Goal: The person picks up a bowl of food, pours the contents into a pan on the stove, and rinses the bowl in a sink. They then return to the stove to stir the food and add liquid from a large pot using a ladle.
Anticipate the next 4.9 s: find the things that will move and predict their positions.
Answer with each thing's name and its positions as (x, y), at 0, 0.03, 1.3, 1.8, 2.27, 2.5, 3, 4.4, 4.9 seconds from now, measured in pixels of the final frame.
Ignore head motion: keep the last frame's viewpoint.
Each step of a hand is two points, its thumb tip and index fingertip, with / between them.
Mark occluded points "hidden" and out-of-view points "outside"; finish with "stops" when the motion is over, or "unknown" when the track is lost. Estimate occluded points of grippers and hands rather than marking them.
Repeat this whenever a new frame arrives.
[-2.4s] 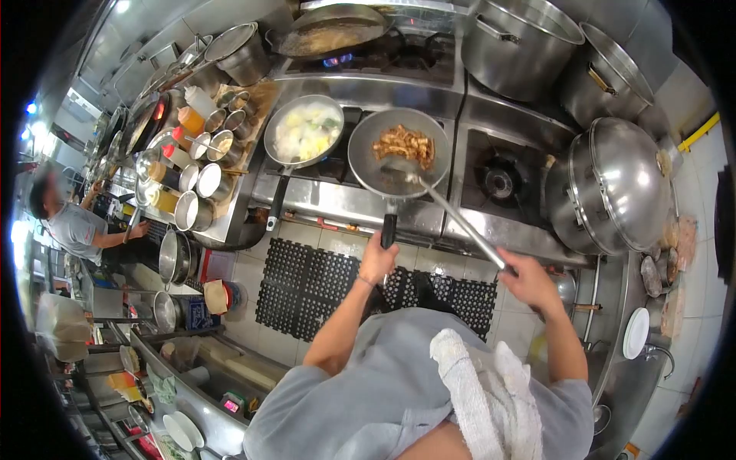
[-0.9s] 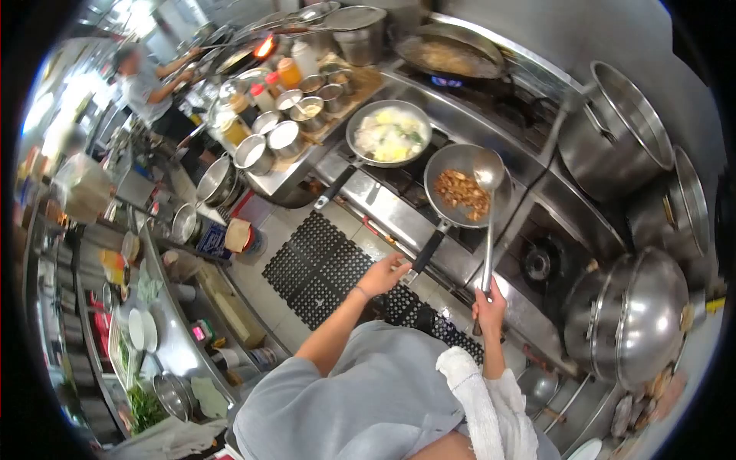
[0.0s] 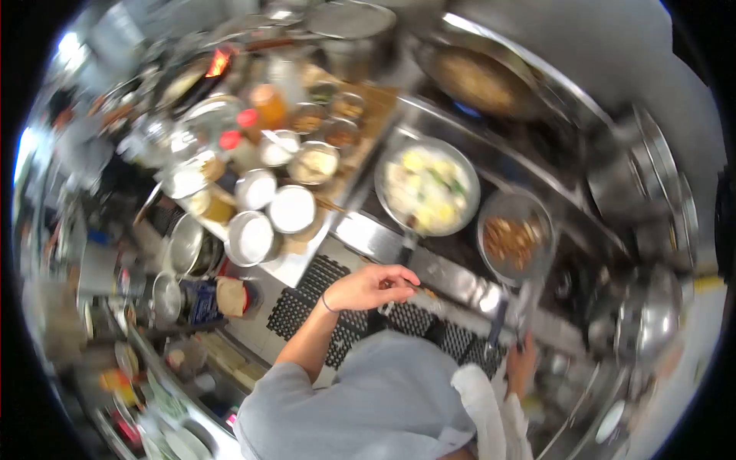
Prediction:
gray frying pan with browned meat: (515, 236) (515, 236) (511, 275) (512, 262) (513, 247) stops
long steel ladle with black grip: (529, 297) (531, 296) (552, 341) (552, 352) (570, 323) (559, 308) (546, 308) (555, 297) (542, 301)
left hand: (409, 295)/(417, 285) (417, 303)/(426, 293) (502, 361)/(496, 362) (493, 356)/(489, 354) (489, 342)/(485, 338) (494, 328)/(489, 324) (497, 330)/(490, 327) stops
right hand: (514, 344)/(527, 328) (511, 342)/(523, 325) (567, 387)/(570, 366) (562, 405)/(569, 384) (572, 383)/(581, 362) (559, 365)/(567, 345) (533, 363)/(544, 344) (529, 360)/(541, 347) (520, 358)/(524, 347)

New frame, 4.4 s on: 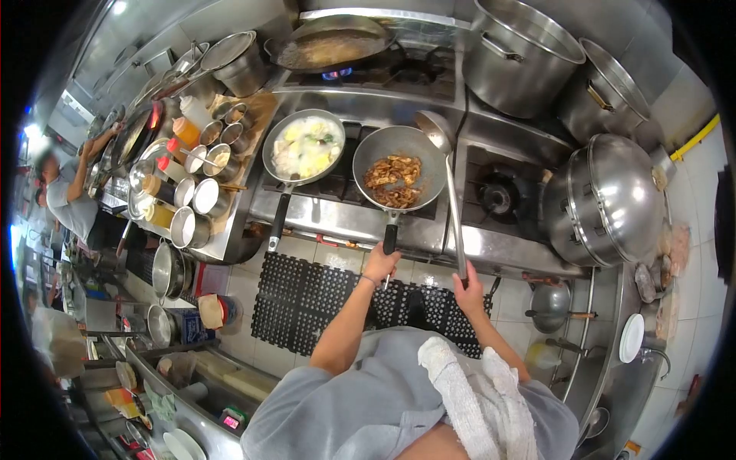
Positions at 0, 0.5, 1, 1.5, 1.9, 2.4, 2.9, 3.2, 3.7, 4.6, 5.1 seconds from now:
gray frying pan with browned meat: (399, 170) (396, 169) (396, 168) (469, 140) (526, 135) (576, 112) (592, 118) (582, 116) (568, 106) (587, 115) (577, 120)
long steel ladle with black grip: (453, 198) (446, 209) (448, 206) (592, 60) (590, 60) (639, 82) (669, 144) (643, 167) (605, 66) (675, 124) (641, 179)
left hand: (400, 253)/(394, 252) (399, 253)/(393, 252) (396, 251)/(394, 250) (431, 248)/(426, 242) (489, 239)/(482, 236) (533, 192)/(526, 188) (547, 184)/(541, 180) (539, 193)/(534, 188) (529, 193)/(522, 189) (547, 188)/(540, 185) (538, 205)/(531, 201)
right hand: (454, 276)/(465, 259) (446, 278)/(451, 266) (469, 284)/(477, 267) (607, 123)/(608, 107) (594, 72)/(598, 79) (658, 92)/(654, 96) (689, 172)/(682, 173) (662, 223)/(655, 197) (618, 98)/(616, 98) (697, 142)/(689, 145) (660, 243)/(656, 215)

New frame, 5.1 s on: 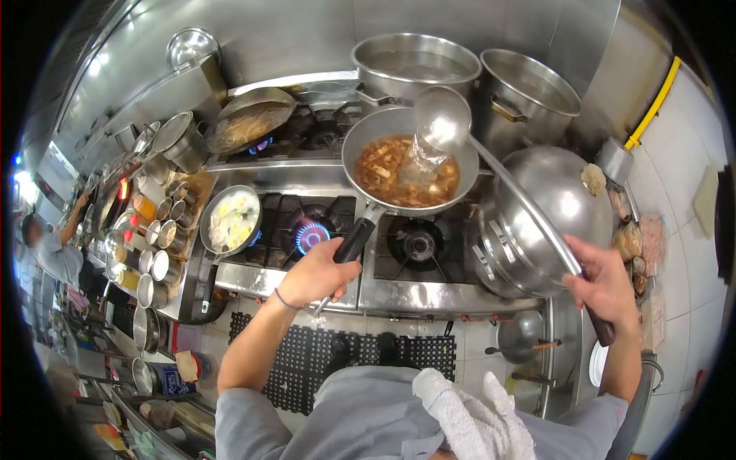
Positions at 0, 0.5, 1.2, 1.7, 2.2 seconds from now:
gray frying pan with browned meat: (409, 161) (396, 157) (385, 160) (324, 188) (283, 234)
long steel ladle with black grip: (527, 202) (473, 78) (503, 71) (449, 156) (340, 261)
left hand: (358, 270)/(353, 266) (354, 278)/(348, 274) (345, 274)/(342, 270) (296, 300)/(297, 294) (282, 320)/(283, 313)
right hand: (570, 280)/(564, 242) (495, 106)/(497, 108) (536, 66)/(540, 76) (514, 186)/(496, 175) (362, 338)/(369, 306)

